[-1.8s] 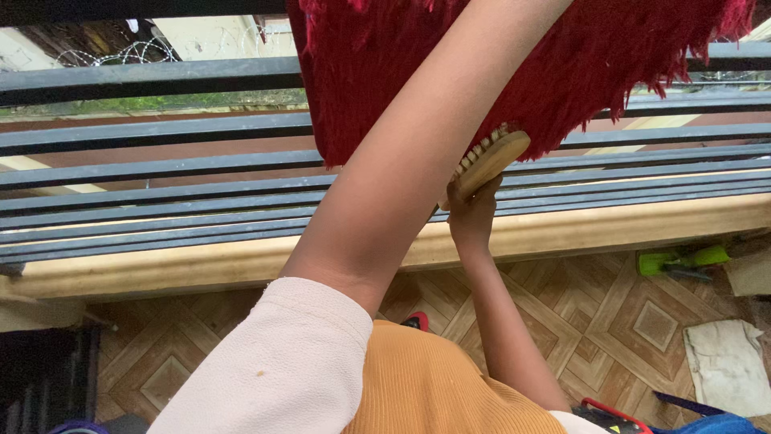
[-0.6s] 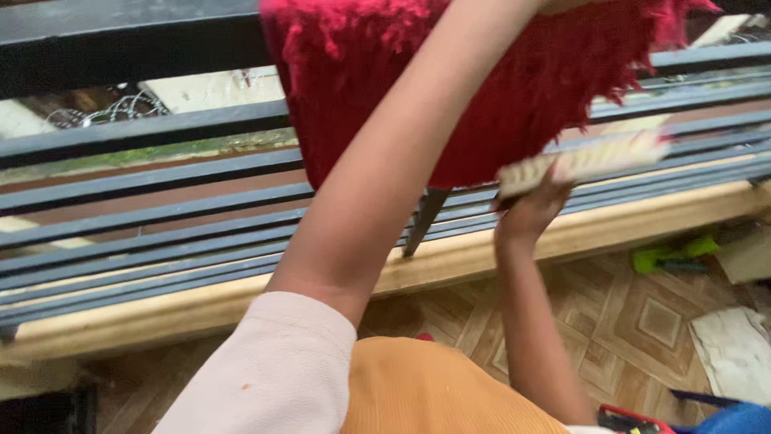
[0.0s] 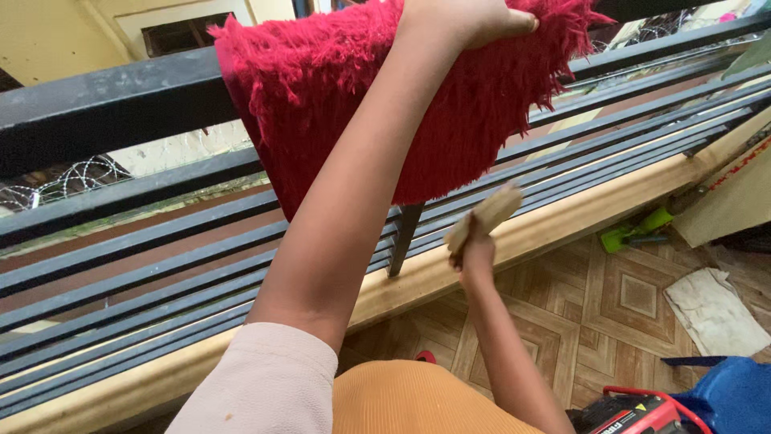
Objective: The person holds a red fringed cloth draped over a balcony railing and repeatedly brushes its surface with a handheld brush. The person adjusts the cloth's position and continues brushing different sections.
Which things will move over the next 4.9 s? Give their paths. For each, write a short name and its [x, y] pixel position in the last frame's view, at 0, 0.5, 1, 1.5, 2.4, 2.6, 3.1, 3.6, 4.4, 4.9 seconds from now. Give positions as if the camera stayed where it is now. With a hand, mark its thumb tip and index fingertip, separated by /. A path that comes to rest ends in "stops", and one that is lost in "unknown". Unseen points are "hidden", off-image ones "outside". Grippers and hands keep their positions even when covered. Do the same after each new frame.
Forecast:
wooden scrub brush: [484, 217] [448, 211] [462, 150] [489, 150] [474, 164] [457, 241] [480, 154] [566, 103] [500, 149] [495, 154]
red shaggy cloth: [410, 99] [392, 104] [384, 103] [383, 104] [401, 98] [404, 100] [411, 99] [414, 97] [411, 93] [405, 95]
right hand: [476, 208]/[460, 228] [427, 213]/[448, 221] [428, 174]/[464, 171] [446, 176]/[476, 162] [437, 179]/[484, 158] [452, 230]/[441, 246] [450, 176]/[484, 156] [521, 133]/[526, 125] [483, 164]/[475, 171] [469, 167]/[460, 170]

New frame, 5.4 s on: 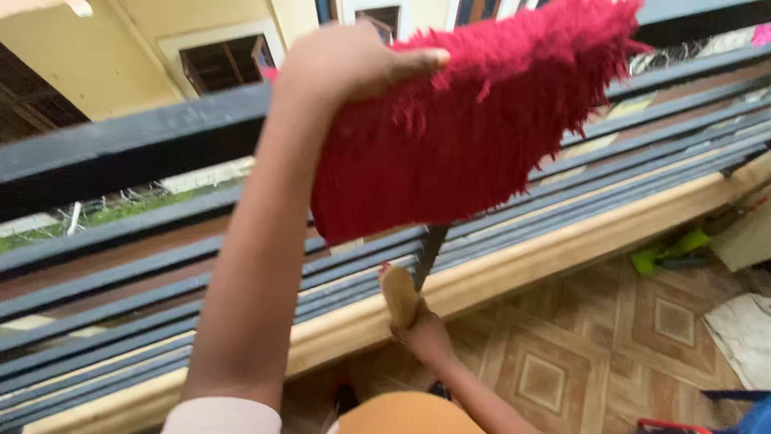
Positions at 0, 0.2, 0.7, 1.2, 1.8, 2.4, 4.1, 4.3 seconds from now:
wooden scrub brush: [399, 294] [416, 235] [399, 286] [372, 241] [347, 221] [356, 223] [422, 282] [446, 284]
red shaggy cloth: [446, 127] [441, 120] [433, 125] [430, 116] [425, 115] [423, 107] [430, 125] [430, 125]
left hand: [441, 61]/[375, 63] [443, 57]/[379, 51] [441, 52]/[378, 57] [440, 46]/[388, 37] [435, 42]/[401, 46] [435, 34]/[392, 35] unknown
right hand: [388, 314]/[411, 290] [391, 263]/[419, 244] [384, 313]/[408, 303] [366, 270]/[397, 250] [345, 238]/[375, 221] [349, 253]/[376, 224] [412, 316]/[429, 291] [429, 313]/[450, 293]

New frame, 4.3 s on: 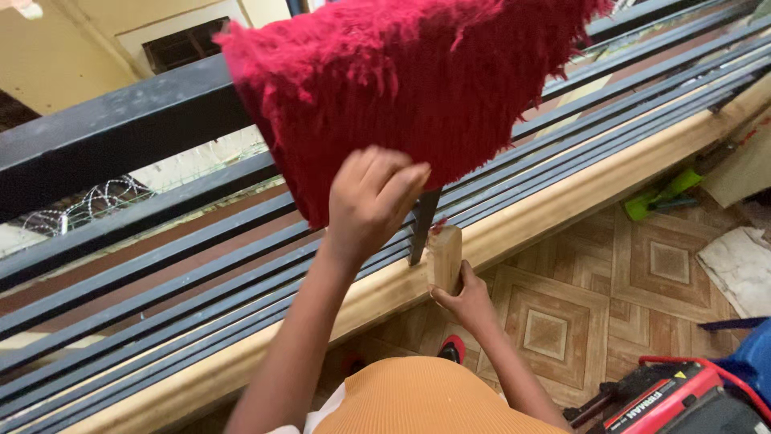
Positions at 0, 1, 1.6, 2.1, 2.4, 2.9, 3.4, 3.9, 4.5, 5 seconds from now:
wooden scrub brush: [445, 259] [440, 264] [441, 263] [432, 265] [431, 266] [445, 256] [440, 242] [369, 132] [346, 170] [378, 206]
red shaggy cloth: [404, 96] [394, 100] [393, 102] [400, 101] [410, 94] [415, 99] [415, 99] [450, 76] [425, 84] [422, 99]
left hand: [418, 170]/[413, 165] [379, 190]/[379, 186] [374, 188]/[371, 188] [386, 210]/[382, 208] [390, 226]/[387, 225] [400, 322]/[405, 308] [411, 264]/[398, 256] [366, 44]/[306, 45] [352, 24]/[312, 34] [356, 45]/[307, 32]
right hand: [431, 289]/[449, 268] [430, 293]/[445, 276] [431, 292]/[444, 277] [423, 294]/[436, 281] [420, 294]/[434, 277] [431, 283]/[446, 269] [426, 270]/[438, 254] [351, 185]/[392, 152] [349, 220]/[380, 185] [359, 251]/[388, 205]

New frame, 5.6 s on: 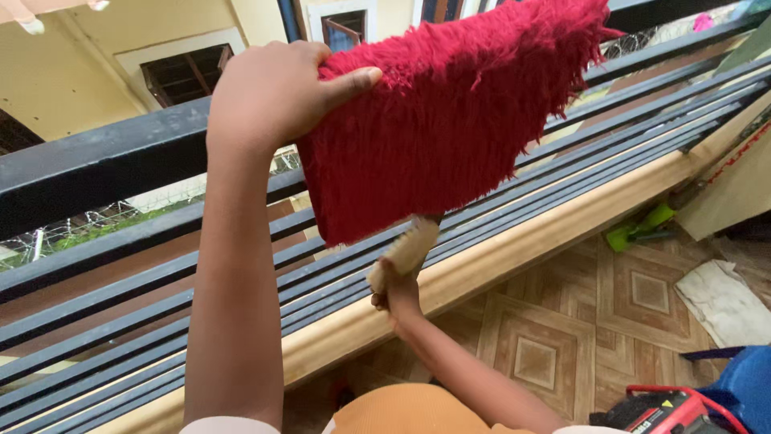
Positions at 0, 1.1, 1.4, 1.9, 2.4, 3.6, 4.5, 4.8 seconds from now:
wooden scrub brush: [404, 253] [491, 129] [441, 216] [496, 134] [500, 211] [431, 238] [547, 158] [509, 139]
red shaggy cloth: [440, 121] [406, 124] [402, 122] [395, 126] [393, 127] stops
left hand: [374, 77]/[316, 86] [515, 38]/[468, 29] [517, 73]/[466, 35] [505, 72]/[463, 37] [519, 73]/[484, 11] [499, 60]/[526, 6] [503, 69]/outside [502, 72]/[515, 5]
right hand: [382, 256]/[384, 262] [439, 164]/[452, 156] [415, 229]/[429, 227] [460, 164]/[484, 142] [481, 211]/[468, 217] [417, 241]/[409, 256] [520, 161]/[511, 164] [477, 161]/[490, 163]

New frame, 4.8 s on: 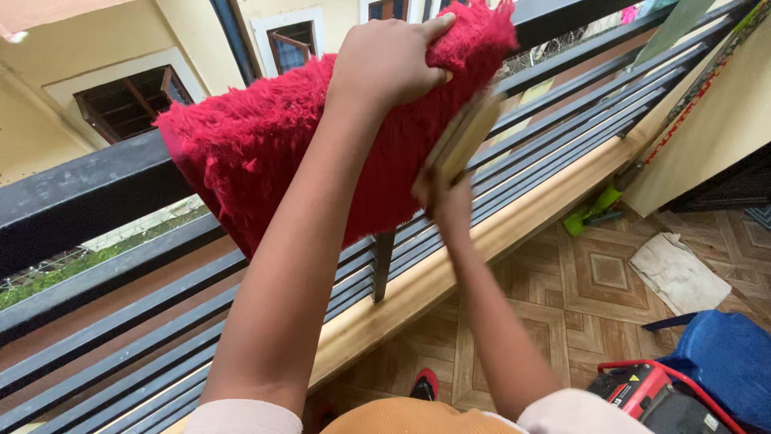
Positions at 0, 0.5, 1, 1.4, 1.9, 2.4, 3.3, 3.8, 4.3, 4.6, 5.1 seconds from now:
wooden scrub brush: [461, 139] [480, 173] [418, 309] [473, 288] [463, 276] [463, 269] [465, 271] [466, 263] [470, 276] [486, 277] [511, 278]
red shaggy cloth: [345, 139] [336, 144] [337, 134] [334, 133] [329, 145] [329, 148] [334, 150] [332, 148] [344, 138] [344, 138] [336, 138]
left hand: [445, 78]/[449, 15] [441, 78]/[445, 13] [445, 81]/[447, 11] [495, 18]/[480, 9] [505, 39]/[514, 38] [538, 31]/[520, 44] outside/[528, 1] outside [528, 138]/[550, 131] [538, 247]/[545, 244] [487, 152]/[477, 147]
right hand: [435, 163]/[448, 163] [447, 195]/[449, 191] [421, 299]/[409, 321] [475, 281]/[457, 300] [467, 271]/[456, 289] [465, 264]/[456, 283] [468, 265]/[457, 284] [467, 261]/[455, 281] [470, 272]/[458, 292] [472, 280]/[460, 288] [512, 269]/[497, 281]

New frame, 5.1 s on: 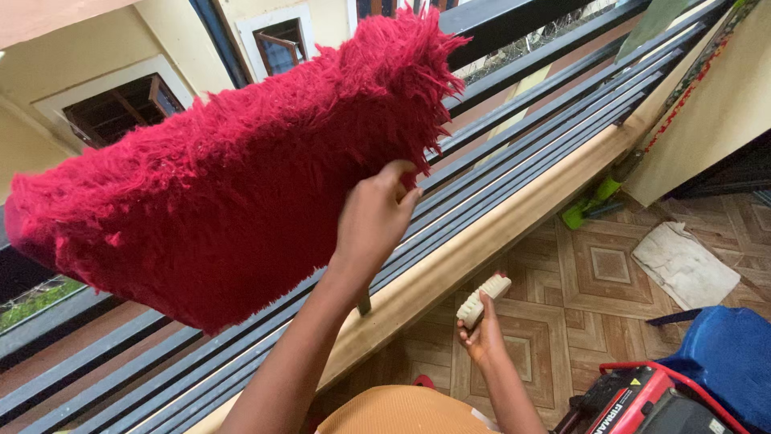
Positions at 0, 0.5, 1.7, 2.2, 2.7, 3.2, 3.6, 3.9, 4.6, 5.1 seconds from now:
wooden scrub brush: [483, 300] [473, 298] [473, 304] [479, 303] [476, 301] [482, 303] [486, 305] [487, 308] [514, 324] [458, 302]
red shaggy cloth: [241, 183] [239, 188] [247, 189] [254, 189] [271, 179] [286, 182] [291, 186] [312, 196] stops
left hand: [421, 187]/[412, 180] [383, 156]/[375, 148] [425, 127]/[421, 130] [421, 140]/[422, 141] [434, 135]/[433, 135] [429, 125]/[433, 127] [427, 131]/[430, 133] [454, 157]/[456, 158] [480, 313]/[479, 312] [414, 335]/[413, 329]
right hand: [484, 291]/[469, 303] [473, 290]/[458, 304] [473, 295]/[460, 308] [479, 294]/[464, 311] [477, 294]/[464, 311] [482, 296]/[470, 310] [486, 296]/[473, 314] [487, 300]/[475, 317] [515, 313]/[500, 325] [456, 297]/[444, 310]

